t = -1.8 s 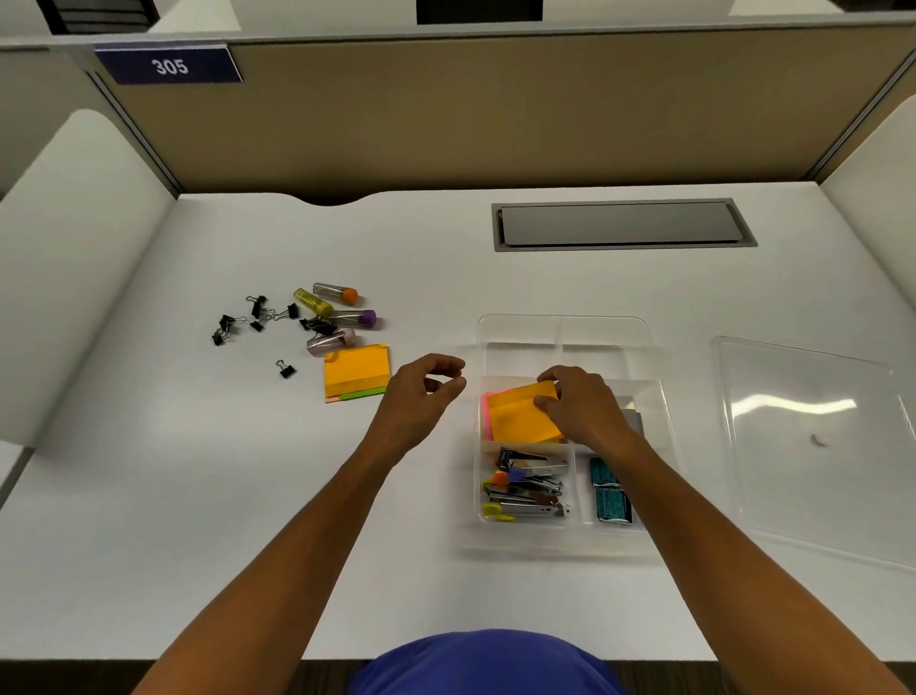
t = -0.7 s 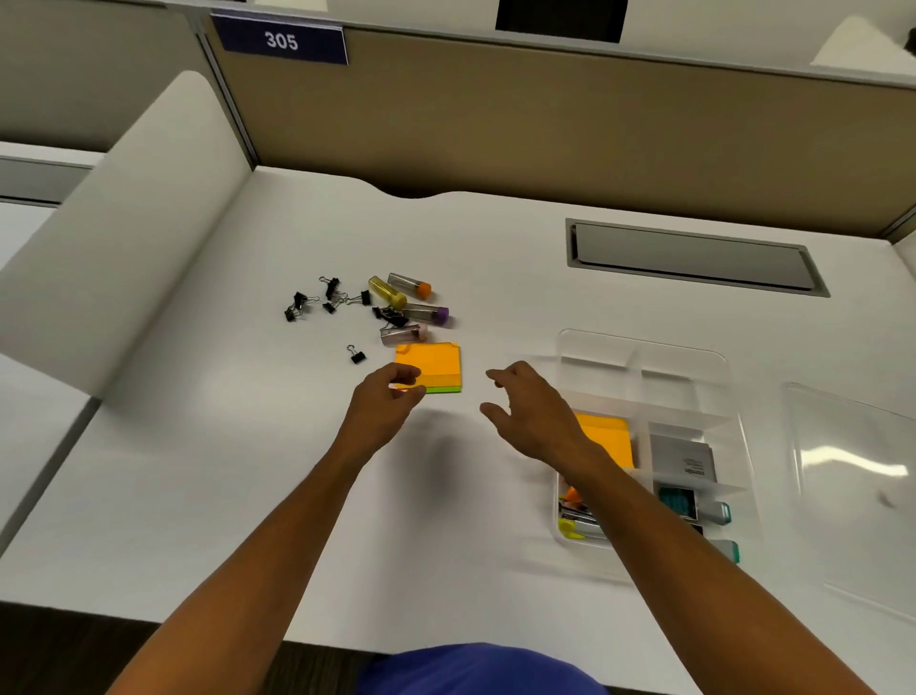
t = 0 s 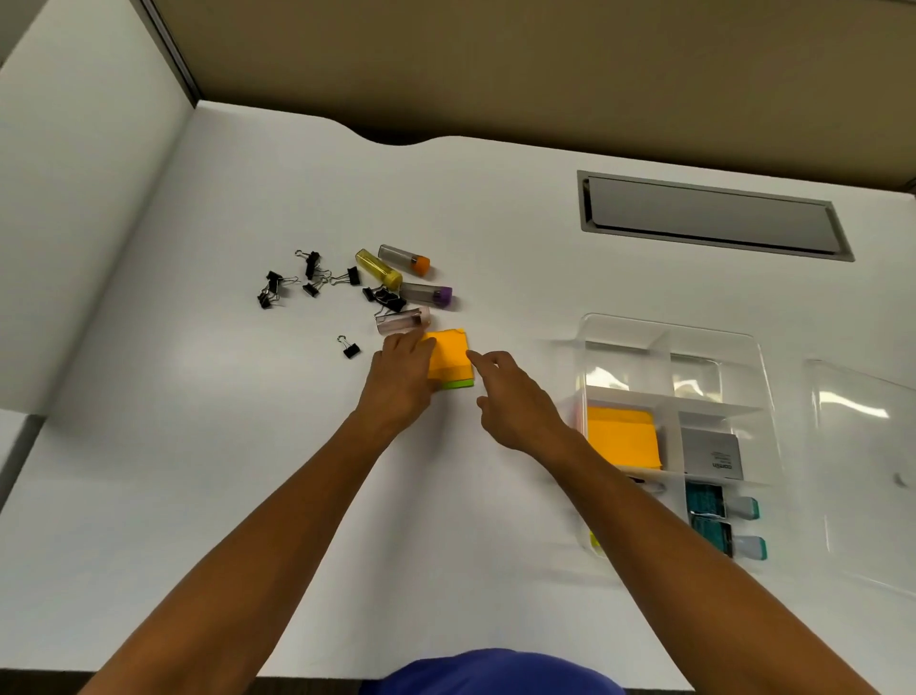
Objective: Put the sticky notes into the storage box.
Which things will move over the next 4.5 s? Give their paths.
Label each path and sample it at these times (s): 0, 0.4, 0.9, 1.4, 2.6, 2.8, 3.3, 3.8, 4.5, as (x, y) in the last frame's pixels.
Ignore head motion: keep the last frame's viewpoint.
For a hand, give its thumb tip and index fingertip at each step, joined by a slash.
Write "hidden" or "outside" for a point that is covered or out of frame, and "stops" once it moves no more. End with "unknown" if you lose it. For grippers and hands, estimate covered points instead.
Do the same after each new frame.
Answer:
orange and green sticky note stack: (447, 357) (444, 374) (418, 405) (387, 411) (396, 444) (434, 431) (589, 381) (615, 422) (589, 423)
green sticky note: hidden hidden (446, 383) (423, 405) (477, 396) (526, 391) (683, 381) (752, 418) (655, 413)
left hand: (438, 385)/(429, 338) (448, 410)/(420, 350) (412, 413)/(401, 388) (383, 422)/(371, 426) (399, 459)/(382, 451) (441, 443)/(430, 433) (598, 399)/(584, 379) (617, 427)/(638, 397) (580, 392)/(595, 373)
right hand: (479, 400)/(472, 350) (467, 409)/(474, 352) (470, 415)/(463, 353) (442, 417)/(407, 360) (503, 392)/(484, 386) (544, 377)/(537, 364) (709, 372)/(703, 355) (788, 411)/(780, 396) (683, 412)/(676, 384)

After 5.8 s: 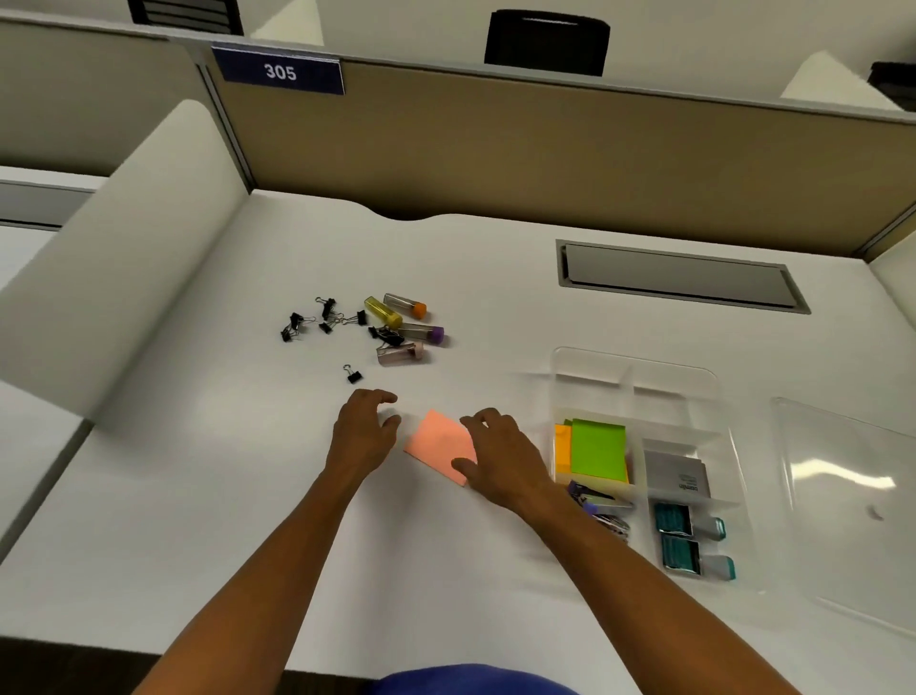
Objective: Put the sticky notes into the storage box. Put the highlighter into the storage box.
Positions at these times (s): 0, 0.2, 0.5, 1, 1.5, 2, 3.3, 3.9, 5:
salmon pink sticky note: (441, 446) (433, 440) (430, 438) (438, 443) (485, 428) (582, 426) (590, 461) stops
small black binder clip: (353, 375) (353, 375) (353, 375) (350, 397) (364, 415) (377, 431) (604, 380) (644, 416) (644, 416)
left hand: (395, 417)/(393, 398) (372, 406)/(364, 383) (363, 394)/(345, 367) (357, 403)/(354, 399) (365, 426)/(363, 427) (371, 439)/(362, 419) (609, 384)/(608, 384) (653, 410)/(663, 375) (429, 360)/(420, 335)
right hand: (454, 460)/(465, 418) (431, 471)/(457, 414) (428, 474)/(454, 413) (430, 476)/(466, 432) (504, 455)/(505, 404) (617, 440)/(597, 396) (678, 432)/(681, 399) (701, 435)/(707, 409) (490, 360)/(482, 330)

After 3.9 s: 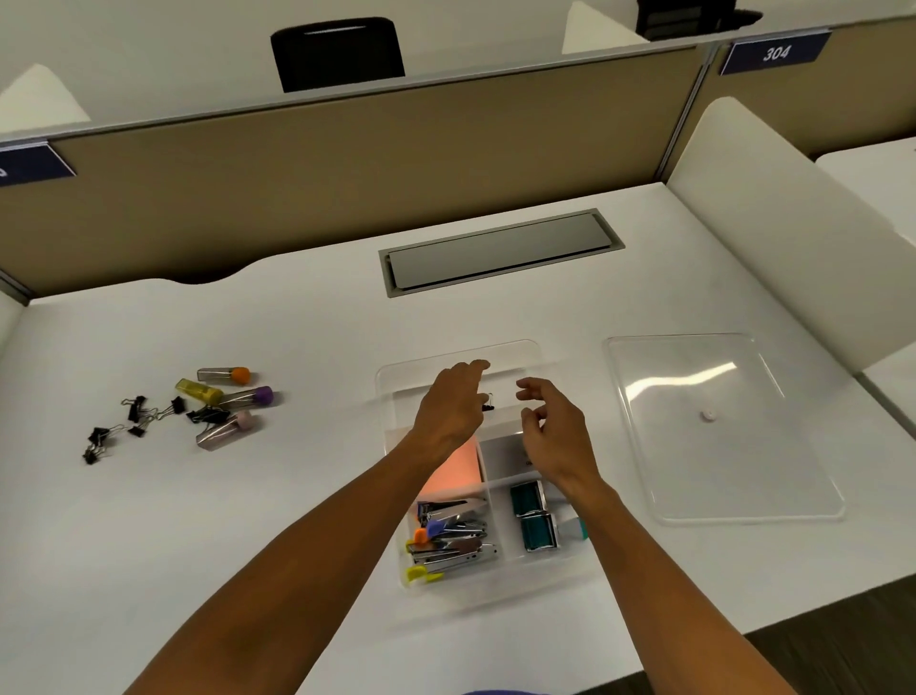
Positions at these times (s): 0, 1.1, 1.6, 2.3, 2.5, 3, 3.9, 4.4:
pale pink mini highlighter: (225, 428) (225, 428) (225, 428) (228, 442) (220, 442) (185, 439) (243, 427) (310, 394)
purple-capped mini highlighter: (249, 397) (249, 397) (249, 397) (245, 405) (256, 417) (277, 420) (319, 441) (387, 397)
left hand: (484, 399)/(484, 361) (229, 436)/(212, 413) (232, 430)/(219, 414) (228, 449)/(225, 420) (218, 453)/(212, 419) (187, 460)/(186, 420) (222, 409)/(233, 417) (313, 411)/(294, 391)
right hand: (523, 410)/(523, 383) (286, 416)/(269, 388) (250, 412)/(232, 376) (258, 413)/(247, 399) (267, 423)/(254, 401) (279, 416)/(271, 400) (286, 443)/(327, 432) (377, 387)/(378, 383)

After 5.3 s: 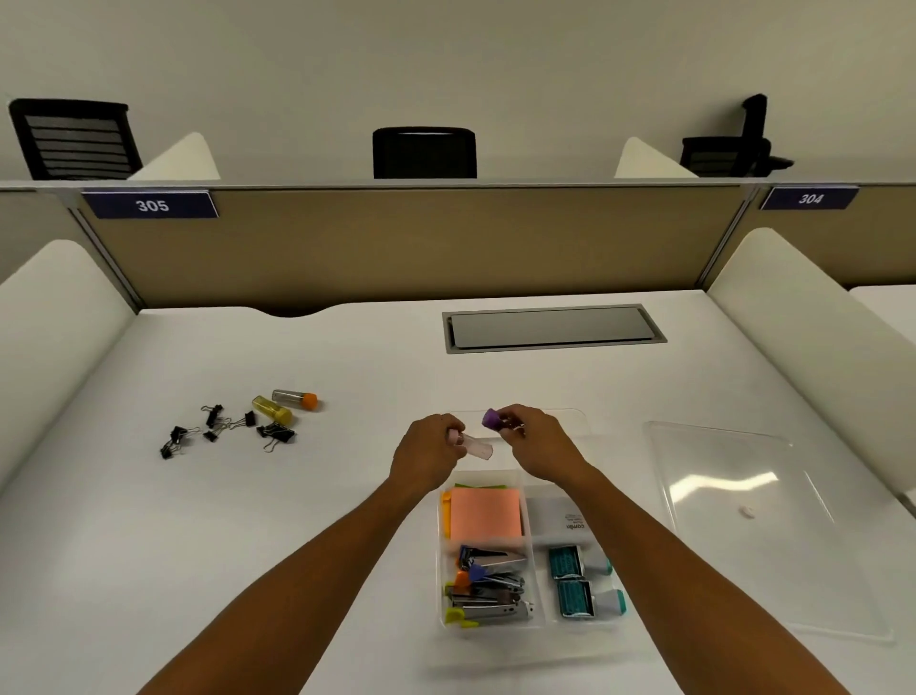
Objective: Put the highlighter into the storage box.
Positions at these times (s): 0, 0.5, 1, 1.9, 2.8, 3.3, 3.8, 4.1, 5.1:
purple-capped mini highlighter: (499, 421) (476, 429) (465, 446) (431, 465) hidden hidden hidden hidden hidden
yellow mini highlighter: (272, 410) (272, 410) (272, 410) (272, 410) (272, 410) (272, 410) (278, 413) (282, 419) (219, 392)
orange-capped mini highlighter: (295, 398) (295, 398) (295, 398) (295, 398) (295, 398) (295, 398) (295, 398) (290, 397) (289, 367)
left hand: (466, 448)/(464, 433) (471, 452)/(465, 444) (450, 467)/(466, 447) (404, 468)/(409, 452) (254, 448)/(255, 428) (253, 410)/(268, 380) (244, 416)/(274, 395) (255, 416)/(282, 409) (214, 399)/(214, 371)
right hand: (506, 430)/(500, 415) (482, 442)/(477, 432) (475, 458)/(470, 452) (440, 471)/(425, 454) (286, 423)/(279, 406) (261, 380)/(262, 354) (290, 397)/(284, 362) (286, 409)/(291, 384) (285, 376)/(294, 361)

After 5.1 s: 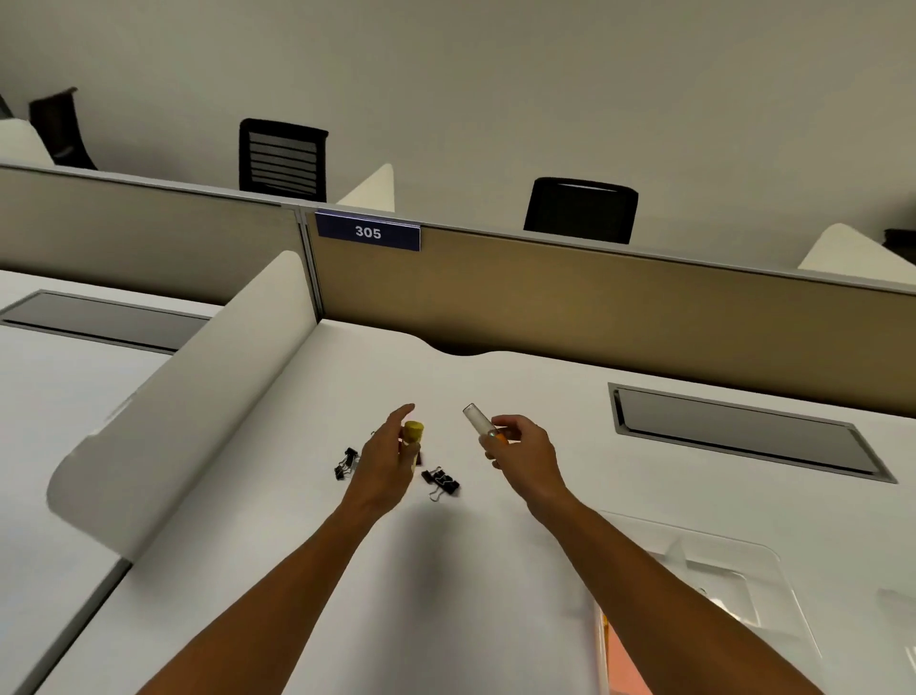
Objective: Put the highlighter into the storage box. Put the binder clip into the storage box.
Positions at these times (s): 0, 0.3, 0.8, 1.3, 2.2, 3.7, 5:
yellow mini highlighter: (412, 433) (405, 474) (515, 551) (647, 569) (645, 565) hidden (633, 546)
orange-capped mini highlighter: (482, 423) (524, 447) (671, 527) (756, 566) (775, 601) (615, 550) (624, 557)
left hand: (412, 442)/(416, 412) (402, 466)/(398, 448) (518, 538)/(513, 530) (652, 573)/(632, 538) (645, 567)/(641, 545) (555, 558)/(562, 542) (381, 541)/(349, 501)
right hand: (487, 437)/(493, 420) (536, 462)/(542, 442) (708, 548)/(694, 528) (820, 584)/(774, 581) (801, 563)/(762, 564) (629, 561)/(621, 553) (442, 556)/(459, 482)

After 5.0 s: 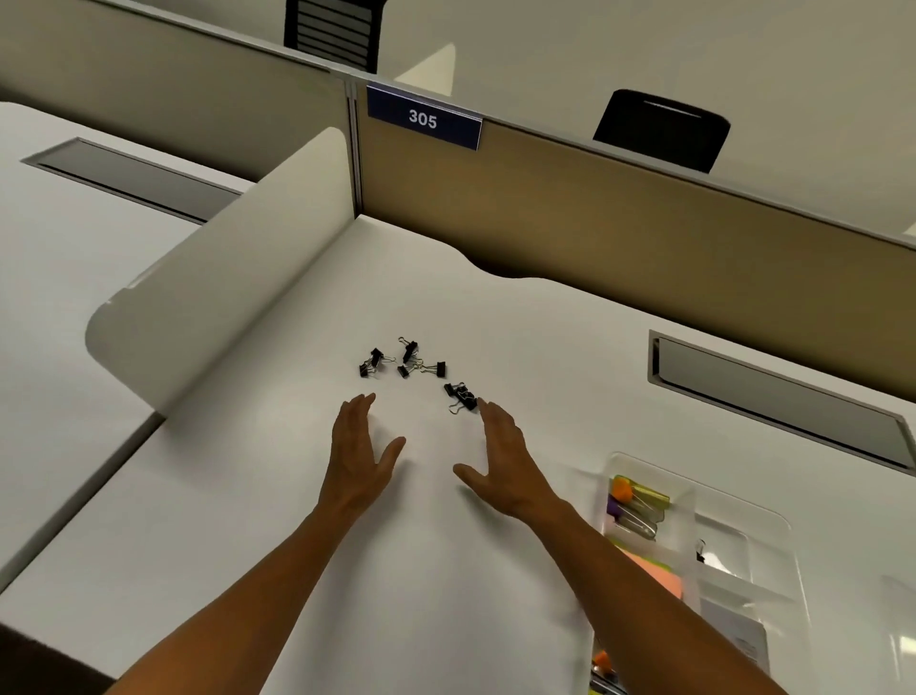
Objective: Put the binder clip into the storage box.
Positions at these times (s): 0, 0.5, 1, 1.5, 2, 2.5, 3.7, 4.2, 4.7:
bunch of black binder clips: (461, 396) (461, 396) (451, 390) (454, 394) hidden hidden (477, 480) (496, 487) (513, 503)
pair of black binder clips: (371, 363) (371, 363) hidden hidden hidden hidden (398, 468) (404, 466) (409, 465)
left hand: (399, 441)/(372, 398) (395, 381)/(364, 348) (390, 374)/(388, 359) (390, 373)/(383, 381) (396, 377)/(384, 389) (386, 401)/(370, 418) (404, 453)/(397, 437) (401, 462)/(400, 462) (424, 447)/(427, 435)
right hand: (456, 465)/(483, 400) (431, 424)/(466, 376) (428, 392)/(453, 366) (444, 388)/(456, 398) (455, 405)/(465, 418) (454, 412)/(469, 427) (471, 444)/(463, 455) (492, 448)/(481, 457) (516, 459)/(495, 466)

